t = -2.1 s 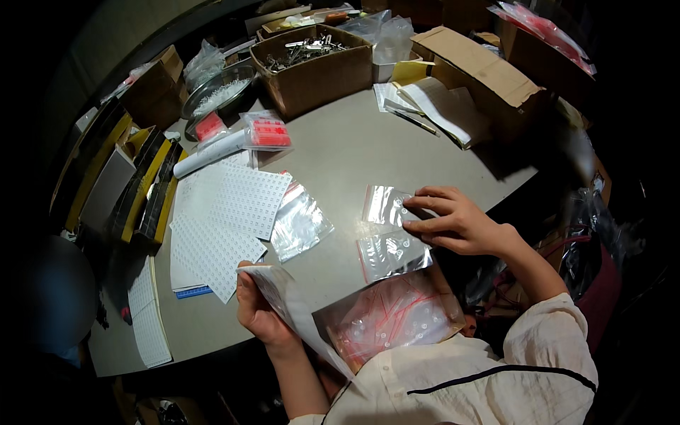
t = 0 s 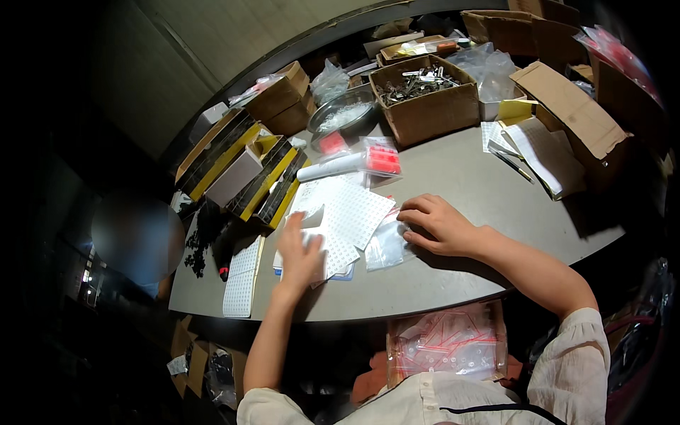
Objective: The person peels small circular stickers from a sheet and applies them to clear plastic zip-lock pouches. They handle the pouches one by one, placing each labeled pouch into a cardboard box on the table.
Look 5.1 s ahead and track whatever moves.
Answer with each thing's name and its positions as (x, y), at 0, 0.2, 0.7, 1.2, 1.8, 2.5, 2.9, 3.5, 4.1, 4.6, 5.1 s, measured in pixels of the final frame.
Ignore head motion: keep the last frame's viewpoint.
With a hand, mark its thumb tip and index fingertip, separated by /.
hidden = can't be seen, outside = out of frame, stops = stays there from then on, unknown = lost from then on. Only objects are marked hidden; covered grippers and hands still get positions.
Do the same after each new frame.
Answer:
used white sticker backing sheet: (300, 239) (286, 260) stops
sheet of round number 12 stickers: (358, 212) (358, 212) (359, 210) (331, 225) (370, 244) (396, 286) (400, 327) (405, 342) (415, 343) (419, 348) (414, 337)
left hand: (319, 237)/(306, 214) (351, 253)/(348, 229) (357, 236)/(337, 199) (327, 243)/(319, 224) (356, 291)/(358, 266) (381, 330)/(381, 299) (397, 347)/(396, 323) (388, 339)/(376, 313) (398, 338)/(395, 330) (403, 338)/(402, 332) (400, 326)/(398, 320)
right hand: (410, 235)/(404, 218) (411, 248)/(409, 235) (410, 237)/(407, 219) (407, 260)/(400, 241) (425, 245)/(397, 227) (431, 294)/(433, 243) (419, 338)/(403, 299) (415, 343)/(409, 313) (426, 340)/(428, 320) (430, 344)/(431, 328) (441, 331)/(453, 318)

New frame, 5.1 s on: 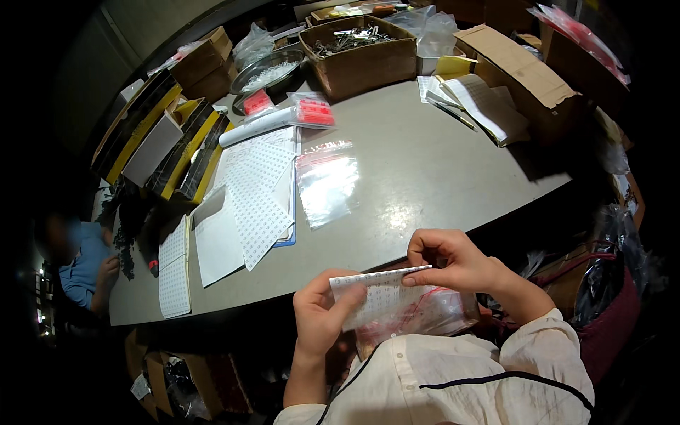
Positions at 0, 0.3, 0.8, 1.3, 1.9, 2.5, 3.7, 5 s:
sheet of round number 12 stickers: (380, 296) (367, 284) (348, 281) (345, 263) (346, 261) (344, 263) (362, 257) (363, 252)
clear zip-lock pouch: hidden hidden hidden (336, 181) (389, 180) (391, 170) hidden hidden
left hand: (362, 287)/(358, 281) (349, 273)/(348, 267) (325, 249)/(327, 245) (323, 242)/(322, 238) (324, 241)/(321, 239) (323, 244)/(321, 240) (327, 231)/(329, 236) (332, 226)/(336, 228)
right hand: (408, 285)/(418, 269) (413, 260)/(395, 240) (387, 241)/(367, 234) (338, 157)/(345, 160) (381, 167)/(394, 154) (387, 186)/(388, 171) (373, 209)/(366, 194) (341, 164)/(341, 155)

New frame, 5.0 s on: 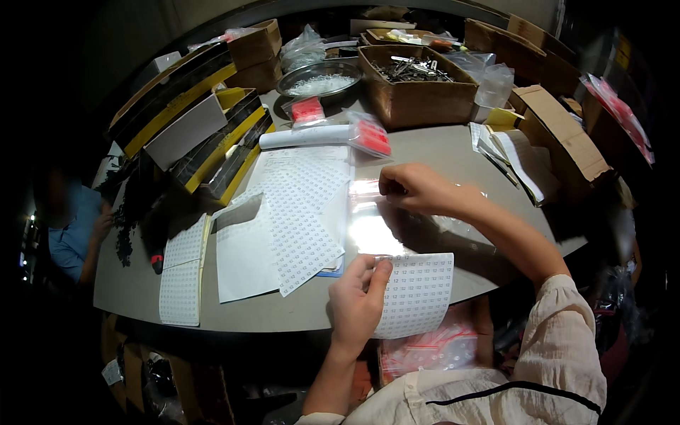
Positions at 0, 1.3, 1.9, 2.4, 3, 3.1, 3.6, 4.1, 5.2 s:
right hand: (394, 198)/(394, 189) (422, 242)/(418, 226) (417, 269)/(413, 261) (394, 196)/(399, 190) (430, 208)/(425, 199) (426, 209)/(423, 197) (423, 227)/(425, 209) (412, 274)/(402, 263) (408, 204)/(407, 192)

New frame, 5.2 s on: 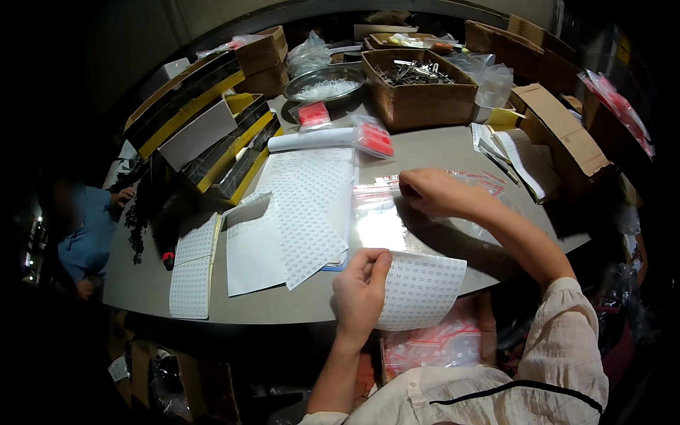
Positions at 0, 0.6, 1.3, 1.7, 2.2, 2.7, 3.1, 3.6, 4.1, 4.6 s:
clear zip-lock pouch: hidden hidden hidden hidden hidden hidden hidden (379, 218) (419, 212) hidden
left hand: (385, 257)/(386, 259) (380, 260)/(376, 256) (398, 275)/(395, 268) (395, 274)/(392, 270) (387, 267)/(384, 259) (385, 267)/(382, 257) (386, 262)/(384, 254) stops
right hand: (410, 203)/(409, 191) (435, 283)/(421, 248) (440, 262)/(437, 264) (432, 269)/(435, 265) (441, 257)/(433, 241) (442, 259)/(434, 254) (399, 201)/(405, 197) (399, 212)/(402, 200) (430, 199)/(438, 184) (417, 210)/(406, 197)

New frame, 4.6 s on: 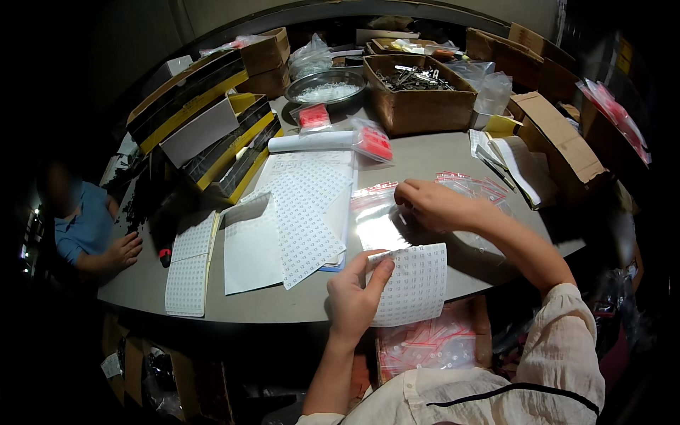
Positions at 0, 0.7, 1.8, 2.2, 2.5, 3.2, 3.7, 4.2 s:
left hand: (388, 263)/(385, 255) (387, 264)/(382, 260) (387, 262)/(383, 259) (381, 257)/(388, 252) (377, 258)/(376, 264) (375, 259)/(374, 266) (385, 260)/(384, 262) (384, 259)/(382, 258)
right hand: (414, 214)/(404, 201) (415, 258)/(412, 247) (421, 199)/(427, 187) (413, 199)/(414, 186) (419, 225)/(418, 213) (415, 242)/(413, 236) (415, 197)/(424, 187) (384, 207)/(388, 195)

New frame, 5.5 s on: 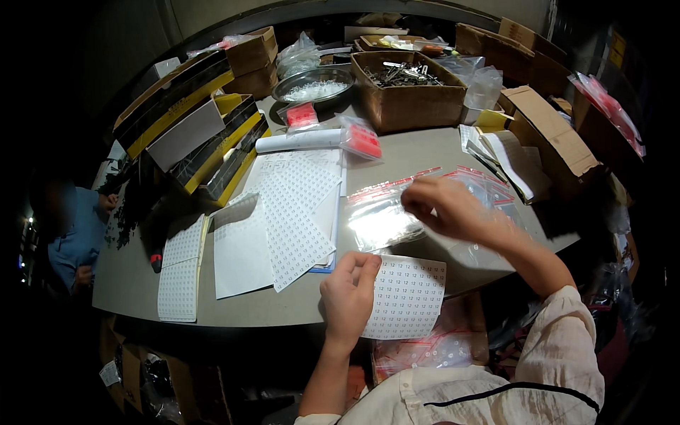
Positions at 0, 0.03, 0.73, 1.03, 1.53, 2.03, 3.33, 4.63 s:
clear zip-lock pouch: hidden hidden (404, 210) (427, 204) hidden hidden hidden hidden
left hand: (375, 259)/(374, 265) (376, 259)/(375, 264) (377, 259)/(377, 262) (376, 257)/(377, 257) (373, 257)/(373, 261) (373, 256)/(373, 259) (386, 269)/(381, 268) (384, 264)/(378, 260)
right hand: (415, 220)/(412, 210) (416, 210)/(414, 201) (428, 195)/(424, 187) (426, 194)/(427, 180) (397, 261)/(393, 251) (407, 213)/(409, 203) (428, 262)/(421, 254) (451, 295)/(440, 290)

